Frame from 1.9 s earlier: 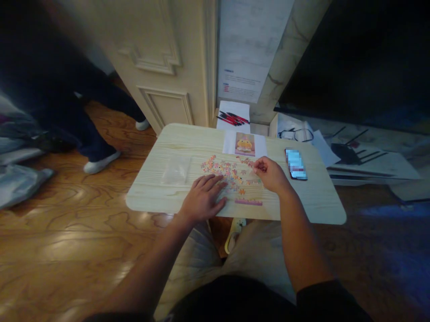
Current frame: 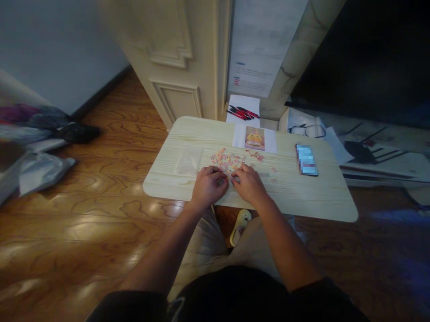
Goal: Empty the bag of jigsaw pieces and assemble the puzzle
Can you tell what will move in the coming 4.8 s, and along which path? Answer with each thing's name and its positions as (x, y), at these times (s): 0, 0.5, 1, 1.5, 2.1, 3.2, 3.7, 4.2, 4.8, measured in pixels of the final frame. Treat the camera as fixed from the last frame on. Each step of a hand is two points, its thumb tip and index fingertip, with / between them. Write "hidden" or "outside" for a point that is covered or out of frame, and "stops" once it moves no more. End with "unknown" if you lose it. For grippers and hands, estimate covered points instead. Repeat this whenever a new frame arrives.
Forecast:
pink jigsaw piece: hidden (243, 166) (259, 172) (255, 172) (259, 171) (263, 174) hidden hidden hidden
left hand: (226, 180)/(227, 178) (229, 183)/(232, 179) (248, 192)/(250, 177) (248, 192)/(252, 176) (252, 191)/(253, 177) (253, 190)/(255, 176) (226, 184)/(228, 178) (219, 183)/(221, 181) (209, 181)/(215, 175)
right hand: (233, 179)/(231, 177) (245, 173)/(242, 169) (261, 172)/(258, 170) (257, 172)/(254, 171) (261, 173)/(258, 170) (266, 177)/(263, 175) (254, 168)/(251, 166) (230, 166)/(225, 164) (219, 169)/(222, 168)

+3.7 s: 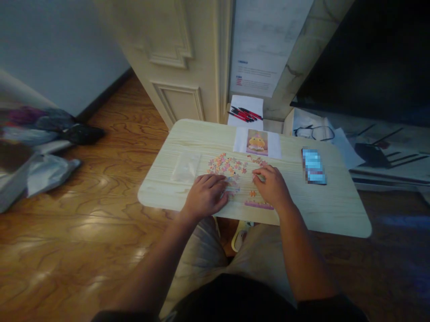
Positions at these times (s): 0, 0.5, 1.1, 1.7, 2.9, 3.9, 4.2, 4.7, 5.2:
left hand: (226, 194)/(228, 187) (218, 192)/(220, 190) (208, 190)/(214, 183) (209, 191)/(215, 184) (254, 201)/(257, 185) (257, 200)/(260, 185) (256, 198)/(260, 184) (253, 181)/(254, 180) (254, 182)/(254, 180)
right hand: (256, 176)/(253, 173) (230, 173)/(225, 171) (219, 176)/(222, 174) (221, 175)/(223, 173) (260, 179)/(255, 179) (268, 184)/(265, 181) stops

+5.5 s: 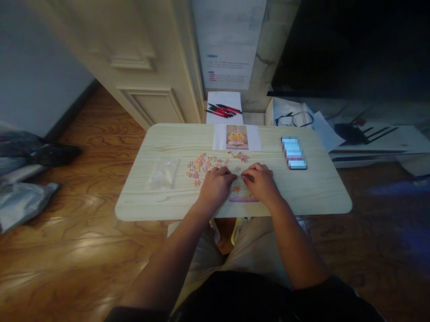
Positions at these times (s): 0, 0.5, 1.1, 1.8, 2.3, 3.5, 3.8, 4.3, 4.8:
yellow jigsaw piece: hidden hidden hidden hidden hidden hidden hidden (239, 170) (251, 179)
orange jigsaw piece: hidden hidden hidden hidden hidden hidden hidden (227, 176) (246, 179)
left hand: (231, 180)/(237, 178) (232, 196)/(236, 191) (237, 208)/(244, 199) (236, 205)/(241, 192) (245, 203)/(243, 182) (205, 181)/(204, 181) (203, 180)/(206, 178) (225, 179)/(227, 176) (245, 183)/(246, 180)
right hand: (244, 177)/(242, 176) (265, 183)/(260, 181) (255, 202)/(248, 199) (262, 195)/(255, 189) (247, 193)/(244, 180) (210, 174)/(213, 171) (213, 173)/(217, 168) (242, 173)/(238, 171) (253, 183)/(249, 176)

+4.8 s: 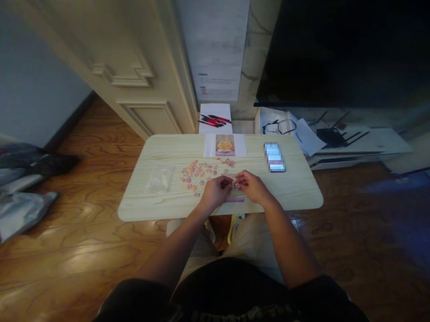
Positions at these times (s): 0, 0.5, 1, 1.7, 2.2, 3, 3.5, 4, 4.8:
yellow jigsaw piece: hidden hidden hidden hidden hidden hidden (214, 171) (232, 185) hidden
left hand: (231, 186)/(233, 183) (233, 186)/(232, 184) (231, 186)/(230, 183) (231, 184)/(230, 182) (227, 187)/(229, 185) (200, 167)/(201, 165) (212, 168)/(210, 166) (229, 187)/(230, 188) (227, 199)/(229, 195)

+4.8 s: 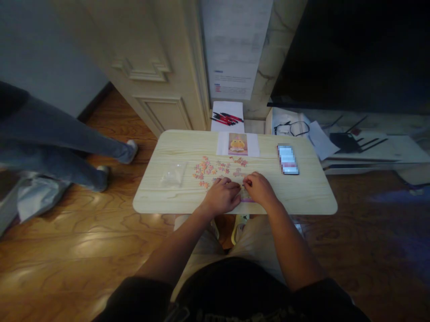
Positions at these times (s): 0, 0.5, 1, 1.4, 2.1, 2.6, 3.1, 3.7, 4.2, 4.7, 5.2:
yellow jigsaw piece: hidden hidden hidden hidden hidden (245, 184) (254, 186) (253, 186) hidden hidden hidden
left hand: (240, 198)/(241, 193) (240, 197)/(240, 194) (242, 200)/(245, 193) (236, 200)/(238, 194) (213, 172)/(213, 172) (243, 186)/(244, 184) (250, 188)/(250, 188) (251, 188)/(250, 187) (251, 188)/(249, 188) (223, 183)/(224, 180) (202, 190)/(206, 185)
right hand: (246, 183)/(244, 184) (245, 186)/(242, 186) (255, 186)/(253, 185) (252, 186)/(251, 187) (253, 187)/(252, 186) (257, 187)/(255, 185) (259, 187)/(257, 186) (258, 187)/(256, 186) (256, 185)/(255, 186) (250, 181)/(248, 182) (247, 180)/(240, 179)

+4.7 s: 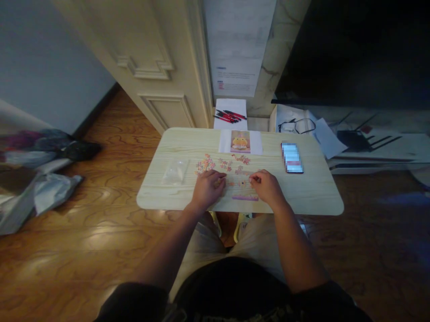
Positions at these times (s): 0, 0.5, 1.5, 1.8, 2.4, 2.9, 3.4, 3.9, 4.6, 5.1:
left hand: (224, 180)/(226, 177) (203, 187)/(207, 183) (204, 181)/(205, 170) (206, 179)/(210, 169) (203, 182)/(206, 174) (195, 182)/(199, 176) (218, 184)/(219, 173) (226, 183)/(225, 172) (231, 183)/(232, 172) (229, 183)/(229, 170)
right hand: (252, 179)/(250, 180) (249, 178)/(242, 177) (207, 178)/(202, 167) (212, 179)/(207, 171) (240, 169)/(237, 161) (234, 174)/(228, 170) (229, 177)/(223, 171) (253, 167)/(247, 161) (246, 165)/(245, 163) (256, 165)/(253, 163)

